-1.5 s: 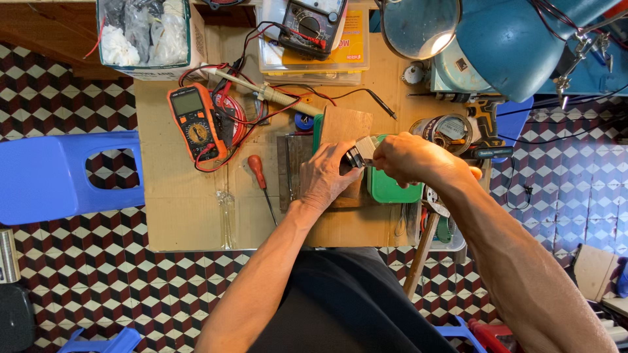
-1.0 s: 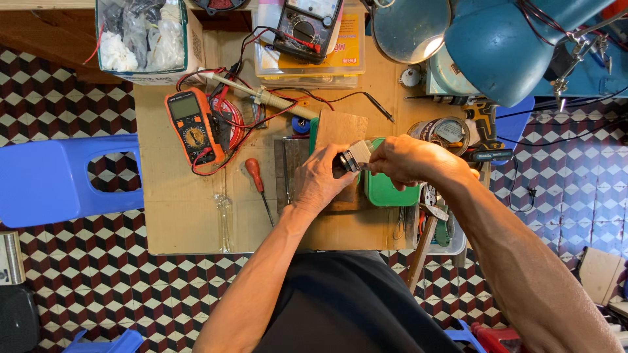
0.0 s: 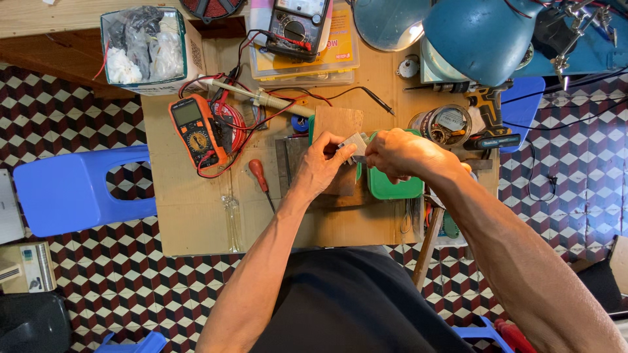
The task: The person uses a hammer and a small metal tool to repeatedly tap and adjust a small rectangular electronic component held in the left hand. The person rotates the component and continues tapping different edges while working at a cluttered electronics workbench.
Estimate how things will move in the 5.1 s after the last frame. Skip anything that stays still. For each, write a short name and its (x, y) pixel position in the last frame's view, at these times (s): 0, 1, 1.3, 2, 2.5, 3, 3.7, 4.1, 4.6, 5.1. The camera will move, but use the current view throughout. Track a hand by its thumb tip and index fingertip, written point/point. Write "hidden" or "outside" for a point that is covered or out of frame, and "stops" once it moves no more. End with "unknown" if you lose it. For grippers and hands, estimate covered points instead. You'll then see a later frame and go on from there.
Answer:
left hand: (352, 147)/(346, 145) (355, 165)/(339, 144) (358, 165)/(339, 144) (353, 165)/(340, 143) (344, 165)/(336, 144) (344, 159)/(339, 146) (344, 160)/(336, 146) (338, 159)/(333, 145) (338, 146)/(334, 143) (340, 148)/(330, 145)

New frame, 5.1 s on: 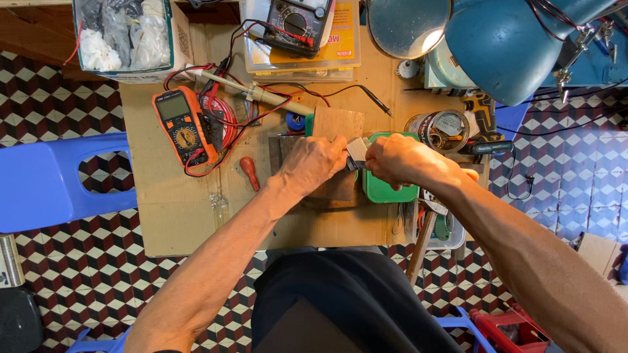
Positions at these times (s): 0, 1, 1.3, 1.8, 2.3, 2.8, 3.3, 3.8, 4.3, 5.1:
left hand: (344, 154)/(334, 151) (343, 151)/(335, 151) (343, 150)/(336, 149) (342, 150)/(337, 149) (340, 146)/(335, 148) (352, 149)/(342, 149) (351, 145)/(344, 147) (347, 176)/(338, 143) (350, 167)/(339, 140) (348, 161)/(338, 133)
right hand: (370, 163)/(383, 177) (372, 167)/(377, 176) (370, 164)/(379, 172) (369, 167)/(384, 179) (367, 161)/(377, 173) (372, 161)/(382, 173) (372, 162)/(378, 172) (363, 166)/(372, 170) stops

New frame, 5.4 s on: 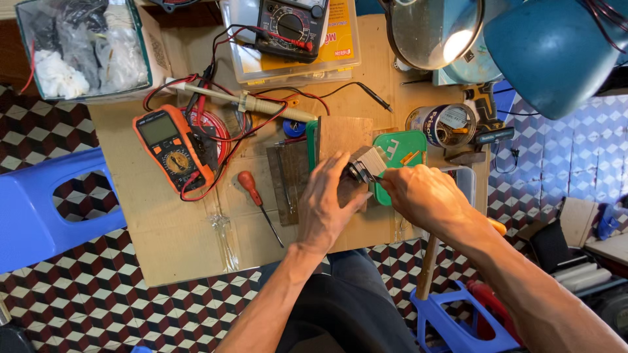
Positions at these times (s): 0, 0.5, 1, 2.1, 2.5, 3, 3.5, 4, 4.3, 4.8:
knife with orange handle: (408, 191) (401, 172) (398, 170) (397, 170) (401, 172) (404, 175) (402, 174) (402, 174) (402, 179) (406, 185)
hammer with wooden handle: (428, 265) (428, 265) (427, 259) (366, 348) (401, 328) (394, 292) (402, 298) (357, 283) (276, 260) (233, 236)
left hand: (364, 197)/(343, 162) (422, 251)/(392, 227) (428, 221)/(402, 221) (338, 296)/(328, 290) (359, 261)/(339, 246) (356, 247)/(338, 238) (362, 256)/(345, 242) (334, 255)/(320, 242) (277, 250)/(264, 250) (246, 232)/(240, 240)
right hand: (385, 183)/(391, 186) (377, 171)/(388, 182) (371, 171)/(385, 181) (372, 173)/(382, 181) (378, 174)/(395, 189) (370, 175)/(395, 189) (369, 177)/(394, 188) (375, 175)/(396, 190) (379, 176)/(398, 192) (382, 177)/(396, 184)

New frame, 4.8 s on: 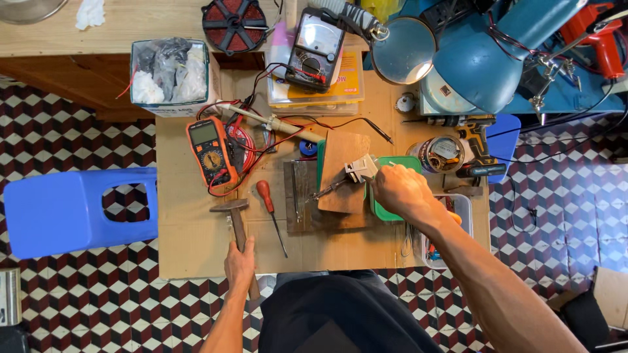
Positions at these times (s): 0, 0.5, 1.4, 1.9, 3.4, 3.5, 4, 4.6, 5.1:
hammer with wooden handle: (239, 235) (264, 226) stops
left hand: (252, 238)/(245, 248) (340, 183)/(337, 159) (345, 170)/(353, 160) (347, 177)/(359, 170) (344, 169)/(359, 167) (344, 170)/(358, 168) (346, 169)/(352, 168) (342, 166)/(350, 165) (356, 182)/(360, 160)
right hand: (374, 181)/(386, 191) (372, 186)/(379, 198) (375, 184)/(385, 203) (374, 185)/(380, 204) stops

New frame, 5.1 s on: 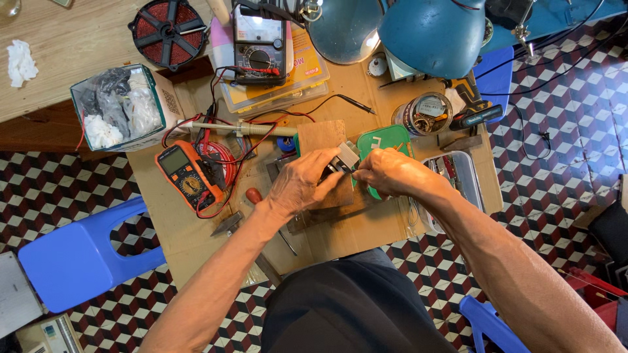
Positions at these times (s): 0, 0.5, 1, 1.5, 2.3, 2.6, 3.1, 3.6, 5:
small rectangular transformer with metal prongs: (344, 160) (344, 161) (344, 160) (343, 158) (343, 158) (341, 159) (340, 159) (340, 160) (313, 163)
knife with orange handle: (377, 176) (375, 177) (375, 176) (375, 175) (375, 174) (374, 174) (374, 175) (389, 167) (357, 241)
left hand: (338, 175)/(336, 151) (346, 179)/(339, 154) (346, 178)/(339, 155) (344, 177)/(336, 157) (343, 175)/(335, 153) (341, 175)/(331, 151) (343, 175)/(329, 147) (341, 173)/(330, 147) (293, 152)/(339, 154)
right hand: (356, 172)/(370, 188) (352, 174)/(370, 189) (353, 174)/(371, 188) (357, 176)/(365, 184) (357, 177)/(366, 185) (357, 175)/(363, 182) (355, 175)/(367, 186) (385, 172)/(390, 174) (356, 252)/(349, 247)

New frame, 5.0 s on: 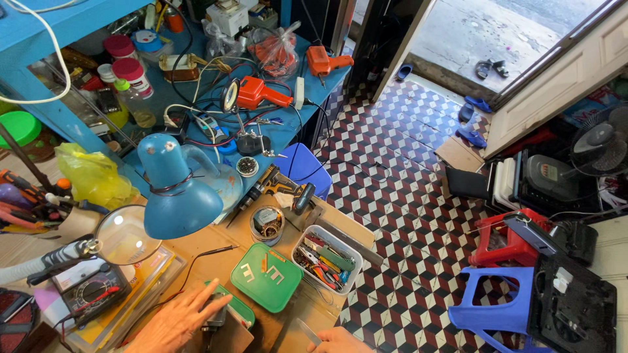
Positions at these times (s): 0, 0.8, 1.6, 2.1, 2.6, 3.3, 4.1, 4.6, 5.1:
small rectangular transformer with metal prongs: (215, 314) (223, 303) (223, 304) (221, 308) stops
knife with orange handle: (314, 337) (346, 314) (257, 286) (231, 277) (224, 281) (262, 292) (255, 296) (250, 287) (256, 280)
left hand: (193, 320)/(229, 289) (228, 316)/(210, 301) (237, 301)/(207, 301) (236, 303)/(209, 301) (232, 303)/(206, 302) (232, 306)/(208, 301) stops
right hand: (319, 348)/(314, 348) (334, 310)/(327, 306) (260, 291)/(264, 290) (219, 291)/(235, 288) (219, 296)/(231, 294) (267, 297)/(260, 294) (257, 298)/(257, 301) (247, 284)/(251, 284) (265, 281)/(263, 278)

